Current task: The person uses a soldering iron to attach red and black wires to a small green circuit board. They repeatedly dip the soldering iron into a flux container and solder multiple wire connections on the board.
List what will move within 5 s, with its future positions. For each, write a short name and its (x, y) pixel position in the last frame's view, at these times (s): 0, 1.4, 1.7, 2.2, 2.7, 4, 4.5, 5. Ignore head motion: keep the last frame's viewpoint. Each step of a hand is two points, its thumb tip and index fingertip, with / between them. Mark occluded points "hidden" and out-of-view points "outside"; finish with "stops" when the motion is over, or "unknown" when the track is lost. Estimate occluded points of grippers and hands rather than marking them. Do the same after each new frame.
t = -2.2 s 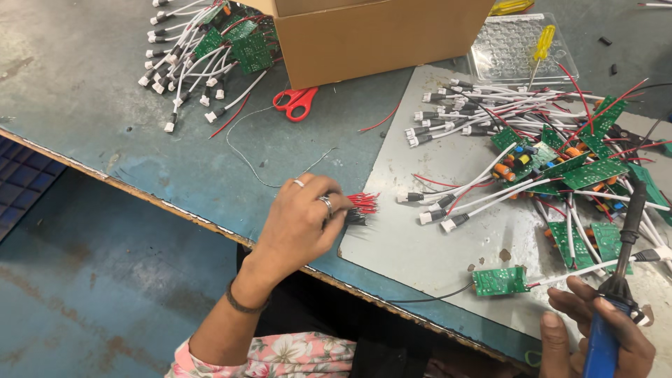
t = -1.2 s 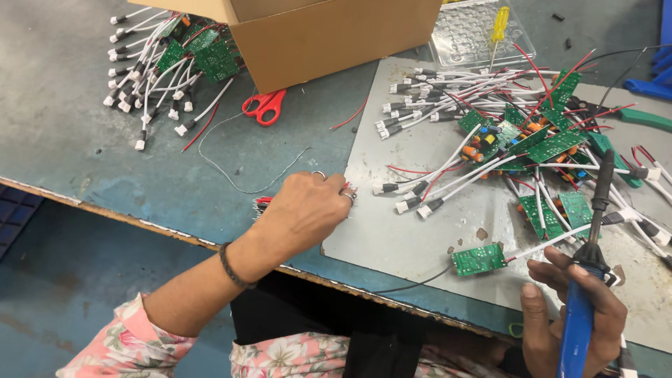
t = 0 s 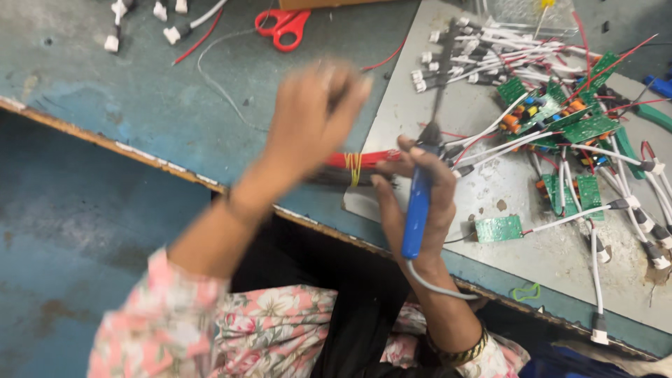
blue soldering iron: (428, 147) (489, 182) outside outside outside (604, 358) (578, 351) (576, 350)
short red wire: (386, 59) (381, 57) (466, 116) outside (466, 224) (482, 329) (467, 321) (469, 320)
small round blue flux container: hidden hidden outside outside outside (519, 339) (501, 333) (500, 333)
left hand: (369, 102)/(358, 103) (380, 51)/(376, 33) (452, 95)/(442, 87) outside (471, 221)/(467, 216) (489, 336)/(484, 325) (478, 331)/(475, 316) (481, 331)/(477, 316)
right hand: (376, 179)/(417, 156) (422, 203)/(479, 197) (580, 311)/outside outside outside (483, 350)/(596, 369) (469, 344)/(565, 362) (467, 345)/(565, 363)

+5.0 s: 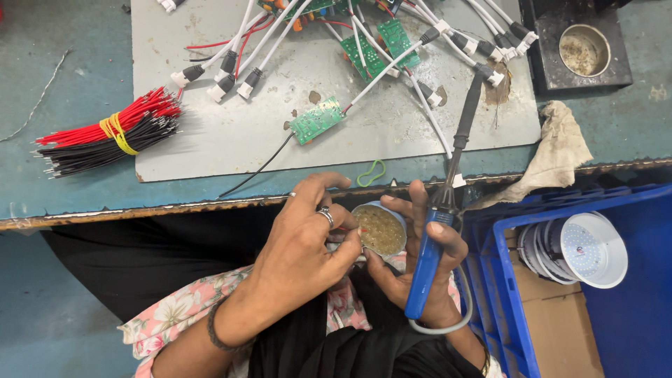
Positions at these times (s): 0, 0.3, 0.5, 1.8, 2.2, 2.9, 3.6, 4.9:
blue soldering iron: (443, 210) (450, 208) (467, 208) (632, 155) (639, 173) outside (656, 128) outside
short red wire: (344, 233) (345, 228) (350, 224) (263, 167) (284, 151) (324, 194) (329, 177) (329, 178)
small round blue flux container: (378, 229) (383, 228) (394, 227) (530, 140) (512, 102) stops
left hand: (355, 238)/(347, 226) (351, 235)/(346, 225) (350, 230)/(346, 221) (268, 170)/(259, 162) (283, 161)/(273, 155) (318, 193)/(310, 193) (327, 179)/(317, 181) (323, 186)/(316, 183)
right hand: (365, 254)/(426, 228) (371, 252)/(435, 227) (381, 251)/(449, 225) (516, 164)/(621, 144) (586, 156)/(656, 135) outside outside outside

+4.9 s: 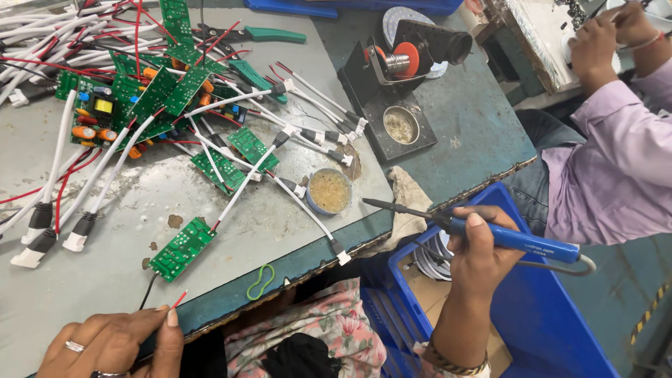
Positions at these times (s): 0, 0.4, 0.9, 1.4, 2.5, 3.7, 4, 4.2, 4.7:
blue soldering iron: (467, 227) (457, 227) (455, 227) (470, 229) (450, 218) (289, 245) (275, 249) (273, 249) (270, 252)
short red wire: (175, 305) (178, 303) (178, 303) (182, 305) (129, 332) (134, 317) (132, 321) stops
left hand: (170, 316)/(158, 319) (173, 316)/(160, 319) (171, 316)/(160, 318) (179, 314)/(165, 319) (143, 328)/(124, 333) (143, 321)/(138, 313) stops
right hand: (475, 217)/(465, 213) (464, 217)/(456, 212) (463, 218)/(460, 212) (497, 222)/(478, 221) (484, 224)/(458, 226) (289, 233)/(295, 229) (268, 240)/(279, 230) (271, 237)/(284, 230) (265, 240)/(276, 233)

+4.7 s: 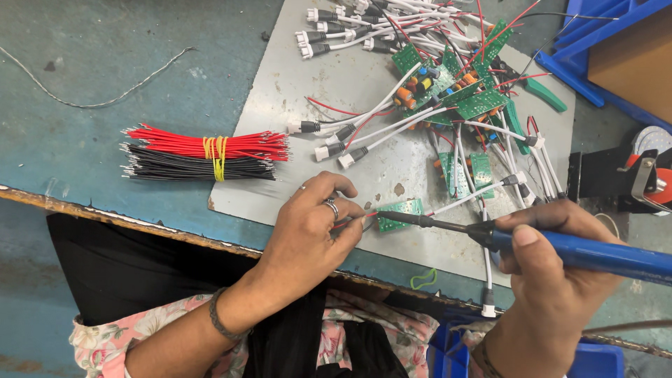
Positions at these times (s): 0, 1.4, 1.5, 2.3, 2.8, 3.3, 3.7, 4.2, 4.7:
blue soldering iron: (507, 238) (511, 238) (510, 238) (502, 237) (516, 239) (503, 236) (509, 236) (623, 307) outside
short red wire: (353, 218) (348, 221) (349, 220) (356, 217) (357, 218) (356, 217) (357, 218) (348, 216) (333, 212)
left hand: (361, 225)/(358, 216) (357, 225)/(355, 217) (357, 224)/(354, 217) (354, 225)/(354, 216) (356, 225)/(356, 217) (356, 225)/(357, 216) (358, 226)/(357, 217) (352, 224)/(349, 215) (343, 213)/(343, 196)
right hand: (524, 228)/(514, 227) (532, 224)/(522, 226) (530, 225)/(522, 226) (506, 226)/(500, 225) (534, 228)/(524, 227) (516, 222)/(508, 223) (528, 225)/(517, 226) outside/(653, 309) outside

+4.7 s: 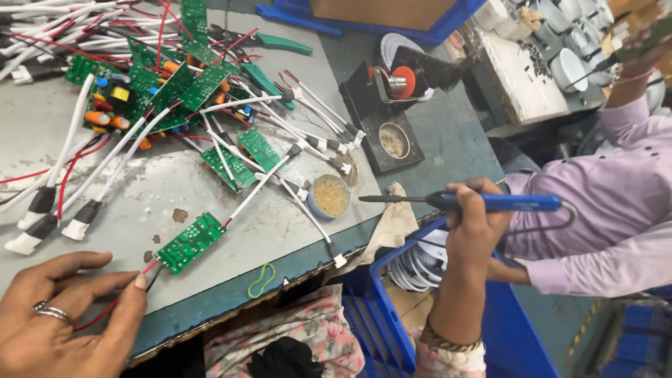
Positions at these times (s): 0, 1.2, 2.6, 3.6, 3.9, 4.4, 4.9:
blue soldering iron: (457, 201) (466, 211) (288, 211) (280, 215) (290, 210) (294, 208) (287, 212)
short red wire: (121, 297) (113, 301) (138, 283) stops
left hand: (139, 287)/(124, 273) (133, 289)/(120, 284) (136, 293)/(131, 285) stops
right hand: (465, 190)/(459, 195) (488, 197)/(479, 202) (289, 193)/(293, 201) (280, 198)/(286, 205) (295, 191)/(299, 200) (300, 190)/(302, 198) (290, 194)/(294, 200)

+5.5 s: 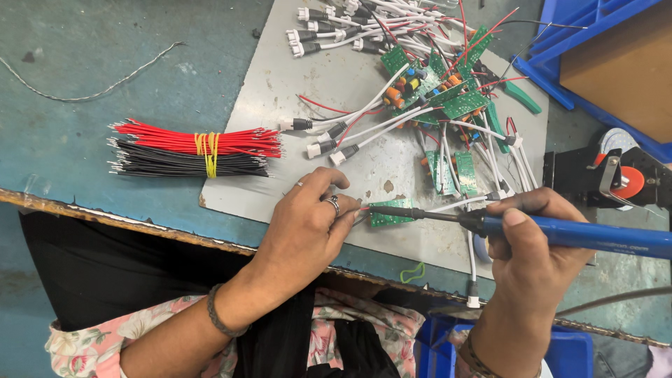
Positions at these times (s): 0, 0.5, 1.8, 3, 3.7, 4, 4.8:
blue soldering iron: (500, 224) (511, 228) (512, 260) (556, 275) (523, 260) (511, 246) (504, 239)
left hand: (356, 218)/(356, 208) (356, 218)/(356, 208) (356, 219)/(354, 213) (367, 209)/(362, 204) (360, 221)/(352, 214) (358, 220)/(351, 215) (355, 220)/(349, 219)
right hand: (517, 212)/(503, 219) (539, 220)/(525, 225) (528, 283)/(523, 258) (603, 300)/(576, 286) (559, 266)/(555, 260) (539, 246)/(530, 241) (527, 235)/(518, 233)

